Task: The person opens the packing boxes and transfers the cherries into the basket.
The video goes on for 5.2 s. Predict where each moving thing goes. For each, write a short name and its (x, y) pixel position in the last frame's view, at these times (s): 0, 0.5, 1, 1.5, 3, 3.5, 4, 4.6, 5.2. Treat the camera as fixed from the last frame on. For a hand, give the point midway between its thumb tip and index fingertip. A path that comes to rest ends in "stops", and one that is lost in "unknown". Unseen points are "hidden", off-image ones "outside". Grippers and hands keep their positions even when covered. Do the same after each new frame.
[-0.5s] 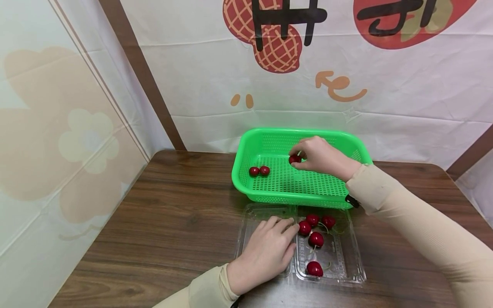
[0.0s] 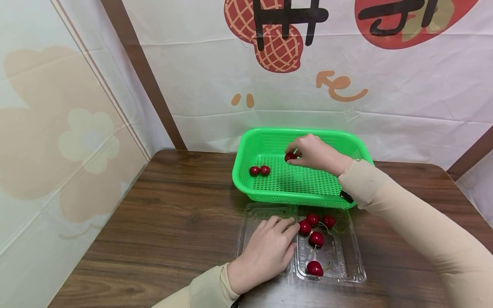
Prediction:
red cherry: (290, 157) (285, 155) (282, 156) (281, 158) (275, 167) stops
right hand: (276, 161) (271, 158) (269, 158) (268, 161) (263, 169) (262, 171) (262, 171) (261, 171) (260, 165)

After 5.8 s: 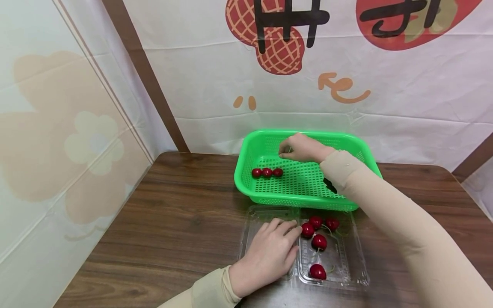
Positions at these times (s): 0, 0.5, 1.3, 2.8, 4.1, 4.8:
right hand: (269, 158) (277, 158) (289, 166) (314, 185) (313, 221) (310, 243)

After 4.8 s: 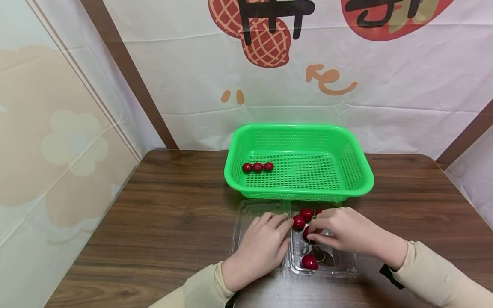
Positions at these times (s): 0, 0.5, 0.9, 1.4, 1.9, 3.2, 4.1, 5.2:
red cherry: (309, 263) (309, 263) (309, 263) (308, 261) (307, 256) (306, 252) (309, 247) (317, 235)
right hand: (300, 236) (298, 248) (296, 256) (296, 260) (294, 255) (292, 252) (297, 248) (303, 236)

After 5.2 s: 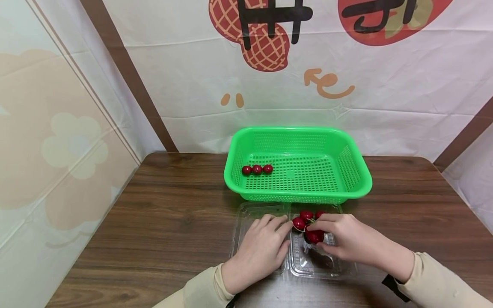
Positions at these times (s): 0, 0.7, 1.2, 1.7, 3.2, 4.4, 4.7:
red cherry: (316, 236) (320, 222) (320, 213) (321, 208) (306, 178) (295, 158) (293, 157)
right hand: (302, 237) (306, 224) (308, 215) (308, 210) (294, 182) (282, 163) (280, 162)

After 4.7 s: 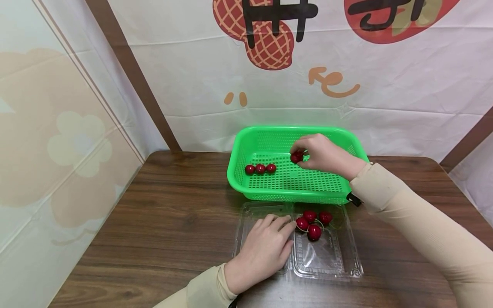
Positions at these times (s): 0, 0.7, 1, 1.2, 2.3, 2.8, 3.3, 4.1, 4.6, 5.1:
red cherry: (297, 157) (291, 153) (289, 152) (289, 152) (286, 158) (284, 162) (282, 166) (282, 168) stops
right hand: (284, 161) (278, 156) (277, 156) (276, 155) (274, 161) (272, 165) stops

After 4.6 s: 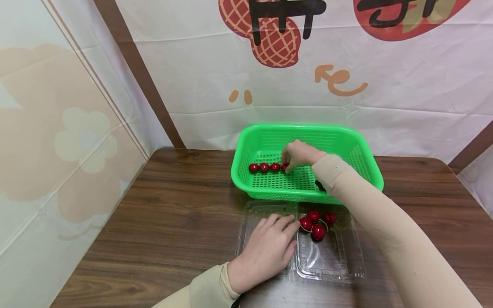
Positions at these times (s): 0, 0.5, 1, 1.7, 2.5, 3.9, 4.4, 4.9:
right hand: (274, 168) (274, 165) (273, 160) (277, 155) (286, 162) (303, 192) (306, 207) (310, 216)

